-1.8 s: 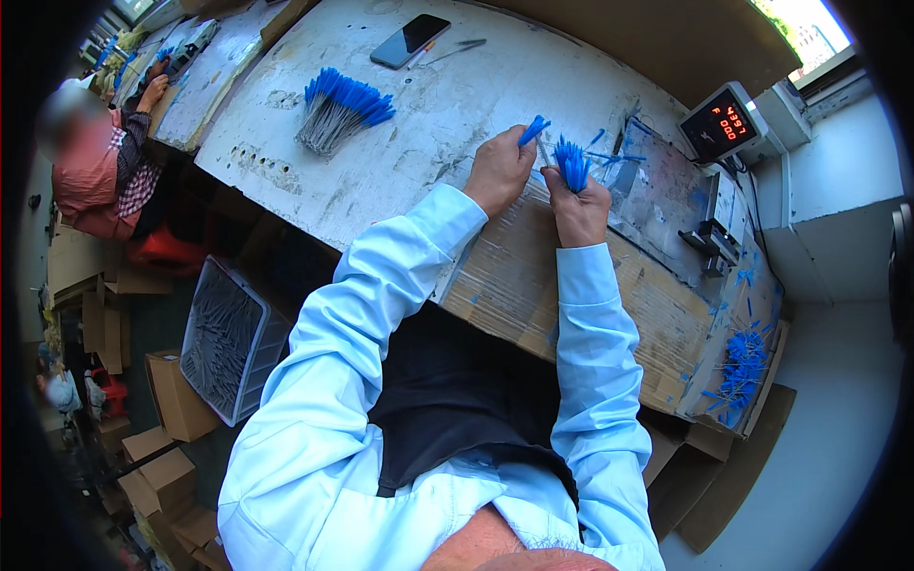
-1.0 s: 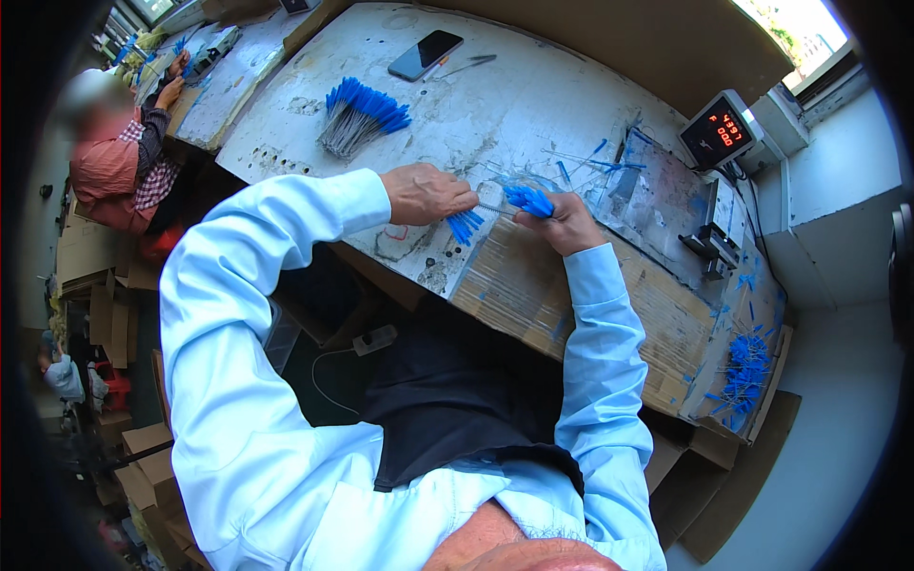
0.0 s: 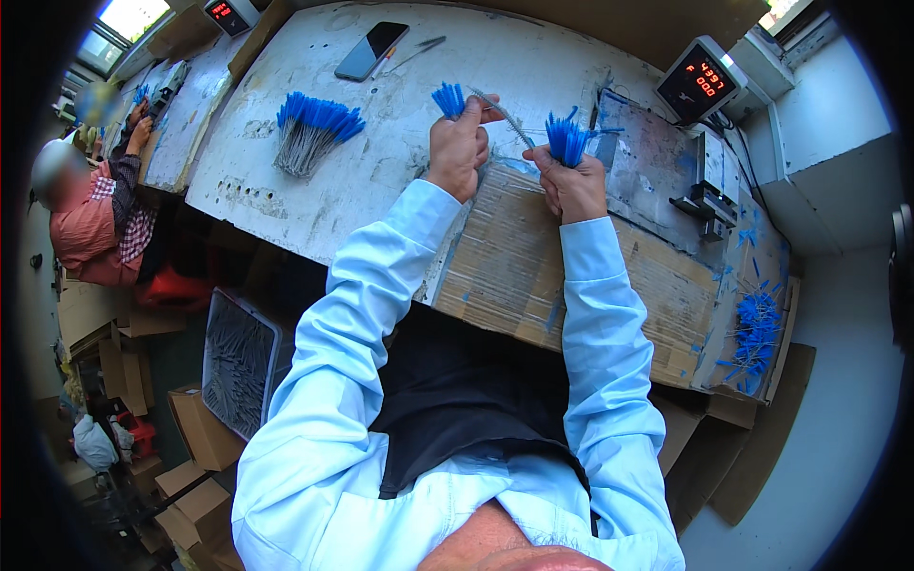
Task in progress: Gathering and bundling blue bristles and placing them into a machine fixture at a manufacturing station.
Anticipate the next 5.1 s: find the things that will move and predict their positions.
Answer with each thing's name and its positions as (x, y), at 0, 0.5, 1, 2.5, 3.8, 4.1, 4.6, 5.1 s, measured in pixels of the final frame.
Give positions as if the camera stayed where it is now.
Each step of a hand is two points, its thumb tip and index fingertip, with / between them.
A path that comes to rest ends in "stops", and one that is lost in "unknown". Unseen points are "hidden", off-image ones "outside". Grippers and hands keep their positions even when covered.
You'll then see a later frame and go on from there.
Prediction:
small bunch of blue plastic handles: (450, 101) (450, 103) (434, 106) (426, 103) (487, 127) (487, 127) (489, 132) (489, 135)
large bunch of blue-handled wire brushes: (567, 141) (563, 144) (549, 148) (564, 142) stops
single gray wire brush: (508, 118) (508, 120) (496, 134) (503, 122) (516, 138) stops
left hand: (473, 99)/(495, 100) (474, 97)/(499, 98) (466, 98)/(481, 105) (467, 102)/(473, 102) (500, 134)/(495, 117) (500, 134)/(493, 119) (505, 140)/(496, 120) (503, 134)/(486, 127)
right hand: (538, 148)/(531, 153) (535, 148)/(528, 152) (521, 161)/(518, 161) (535, 152)/(531, 158) (542, 158)/(540, 163) stops

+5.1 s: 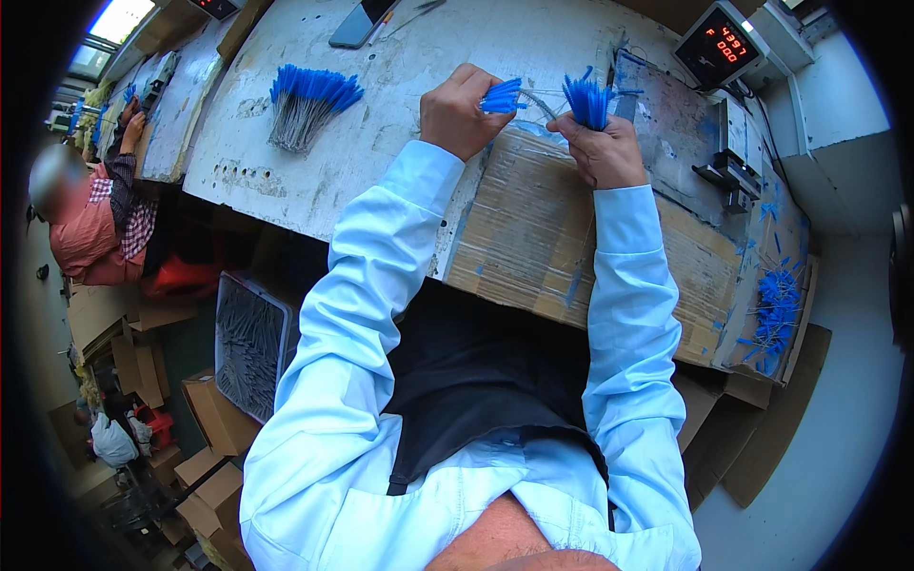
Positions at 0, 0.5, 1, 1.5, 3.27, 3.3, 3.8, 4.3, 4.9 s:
small bunch of blue plastic handles: (500, 97) (499, 77) (479, 67) (474, 65) (479, 71) (479, 71) (470, 74) (475, 75) (488, 78)
large bunch of blue-handled wire brushes: (587, 103) (557, 111) (580, 104) (580, 107) (569, 116) (569, 115) (566, 117) (582, 112) (596, 111)
single gray wire brush: (534, 97) (523, 91) (527, 89) (522, 79) (526, 90) (526, 90) (522, 94) (540, 86) (539, 81)
left hand: (516, 96)/(496, 88) (512, 87)/(498, 92) (511, 71)/(529, 86) (499, 65)/(535, 68) (507, 71)/(536, 72) (508, 72)/(538, 73) (509, 77)/(530, 77) (513, 74)/(531, 76) (526, 84)/(535, 93)
right hand: (560, 117)/(556, 123) (531, 119)/(530, 127) (548, 110)/(545, 114) (543, 109)/(535, 111) (533, 115)/(535, 113) (533, 114)/(535, 113) (529, 122)/(531, 122) (544, 112)/(544, 112) (565, 106)/(550, 110)

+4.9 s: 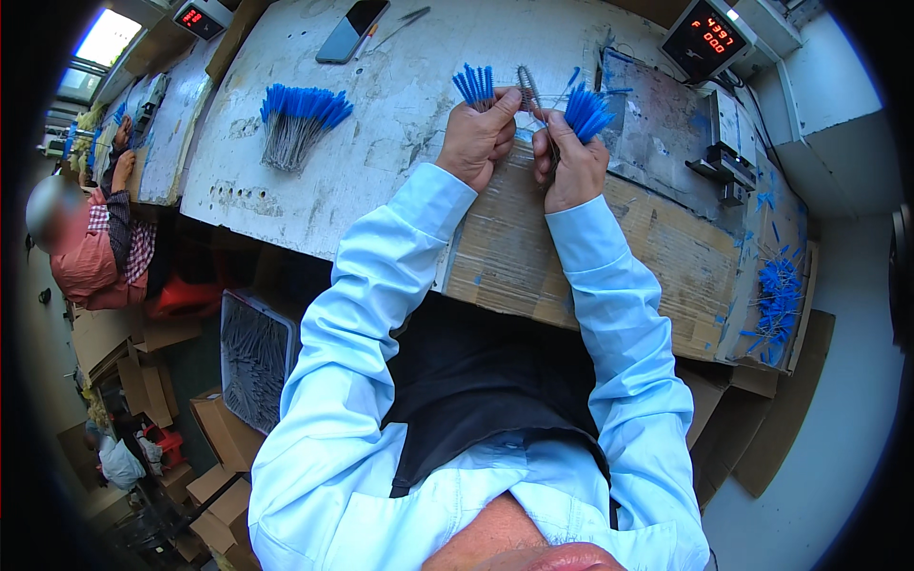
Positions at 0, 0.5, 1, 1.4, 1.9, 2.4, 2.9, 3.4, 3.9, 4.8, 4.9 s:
small bunch of blue plastic handles: (476, 87) (473, 86) (490, 92) (474, 90) (490, 95) (491, 100) (482, 88) (392, 126) (280, 57) (464, 59) (467, 60)
single gray wire brush: (527, 87) (530, 84) (541, 80) (526, 73) (528, 69) (532, 68) (497, 53) (419, 105) hidden hidden hidden
left hand: (513, 91)/(523, 99) (507, 85)/(522, 93) (534, 104)/(537, 104) (522, 98)/(527, 98) (536, 105)/(543, 105) (534, 110)/(543, 104) (510, 87)/(516, 89) (421, 136)/(433, 140) (292, 44)/(322, 37) (468, 63)/(465, 53) (473, 64)/(469, 53)

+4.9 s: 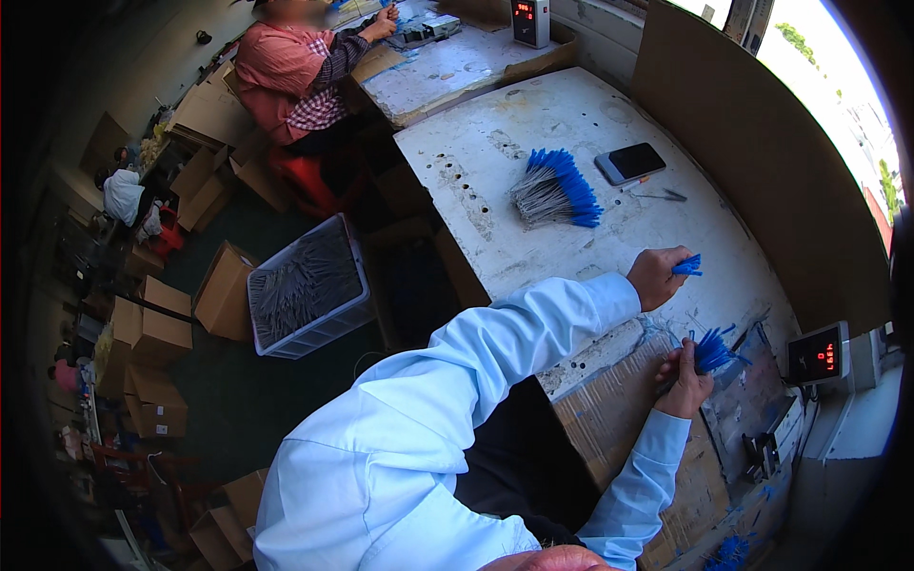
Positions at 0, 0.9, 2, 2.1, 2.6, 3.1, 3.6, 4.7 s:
small bunch of blue plastic handles: (685, 266) (690, 277) (693, 285) (693, 284) (695, 286) stops
left hand: (686, 272)/(690, 263) (693, 282)/(693, 272) (696, 288)/(692, 280) (695, 289)/(691, 281) stops

